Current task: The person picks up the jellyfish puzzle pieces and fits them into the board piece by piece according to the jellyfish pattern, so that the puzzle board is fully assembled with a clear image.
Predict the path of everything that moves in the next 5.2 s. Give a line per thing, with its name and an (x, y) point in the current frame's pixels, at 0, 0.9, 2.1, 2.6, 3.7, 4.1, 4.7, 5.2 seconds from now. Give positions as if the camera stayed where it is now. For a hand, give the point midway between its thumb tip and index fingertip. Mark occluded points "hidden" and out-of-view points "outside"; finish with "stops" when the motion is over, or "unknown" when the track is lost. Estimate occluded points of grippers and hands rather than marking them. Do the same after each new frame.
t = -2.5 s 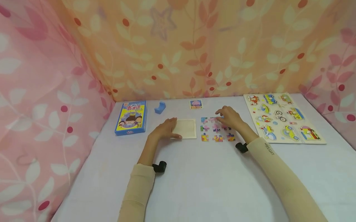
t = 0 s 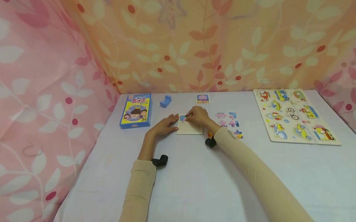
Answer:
pink and white edge puzzle piece with lettering: (221, 115) hidden (221, 115) (216, 115) (189, 117) stops
right hand: (185, 118) (208, 107) (224, 115) (219, 113) (191, 116) (188, 117) stops

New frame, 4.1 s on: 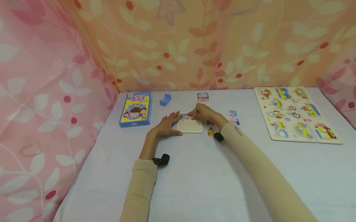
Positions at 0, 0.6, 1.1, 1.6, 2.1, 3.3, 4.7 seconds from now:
blue and pink corner puzzle piece: (233, 113) (233, 113) (233, 113) (233, 113) (233, 113) (233, 113) (221, 112)
right hand: (188, 116) (189, 116) (189, 117) (190, 117) (189, 117) (235, 109) (222, 112)

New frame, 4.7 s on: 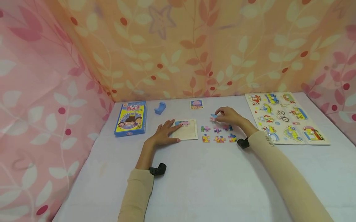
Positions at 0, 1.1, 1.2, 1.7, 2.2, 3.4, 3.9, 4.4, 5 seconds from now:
blue and pink corner puzzle piece: (214, 118) (192, 122) stops
green and pink edge puzzle piece: (205, 129) (205, 129) (205, 129) (205, 129) (205, 129) (205, 129) (204, 128) (202, 126) (181, 126)
right hand: (215, 118) (190, 122) (189, 123) (190, 123) (191, 123) (208, 125) (207, 129) (204, 126) (183, 129)

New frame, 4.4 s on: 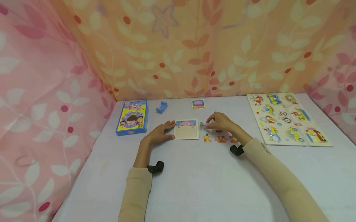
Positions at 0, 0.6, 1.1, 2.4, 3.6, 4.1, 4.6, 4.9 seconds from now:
green and pink edge puzzle piece: (204, 126) (183, 126) (179, 128) stops
pink and purple center puzzle piece: hidden hidden hidden hidden (219, 129) (219, 129) (211, 125) (197, 125)
right hand: (206, 126) (184, 128) (180, 129) (181, 128) (221, 129) (221, 130) (213, 126) (199, 125)

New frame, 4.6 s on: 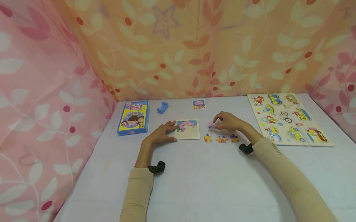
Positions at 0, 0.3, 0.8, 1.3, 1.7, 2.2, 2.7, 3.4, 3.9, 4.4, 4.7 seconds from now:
pink and purple center puzzle piece: (212, 125) (197, 125) (187, 127) stops
pink and dark blue edge puzzle piece: (230, 127) (230, 127) (230, 127) (230, 127) (230, 127) (230, 127) (230, 127) (229, 127) (226, 125) (200, 123) (194, 125)
right hand: (214, 126) (200, 125) (189, 128) (184, 129) (185, 130) (187, 127) (215, 119) (233, 127) (229, 126) (204, 123) (197, 126)

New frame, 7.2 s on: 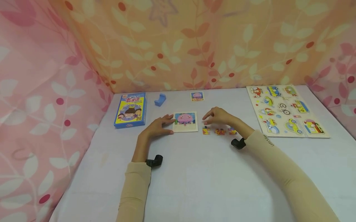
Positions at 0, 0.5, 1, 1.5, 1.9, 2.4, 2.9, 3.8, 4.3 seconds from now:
yellow and orange corner puzzle piece: (206, 131) (206, 131) (204, 130) (187, 126) (181, 126) stops
right hand: (203, 122) (209, 132) (206, 131) (190, 127) (183, 127) (180, 127) (177, 127) (197, 117) (214, 124)

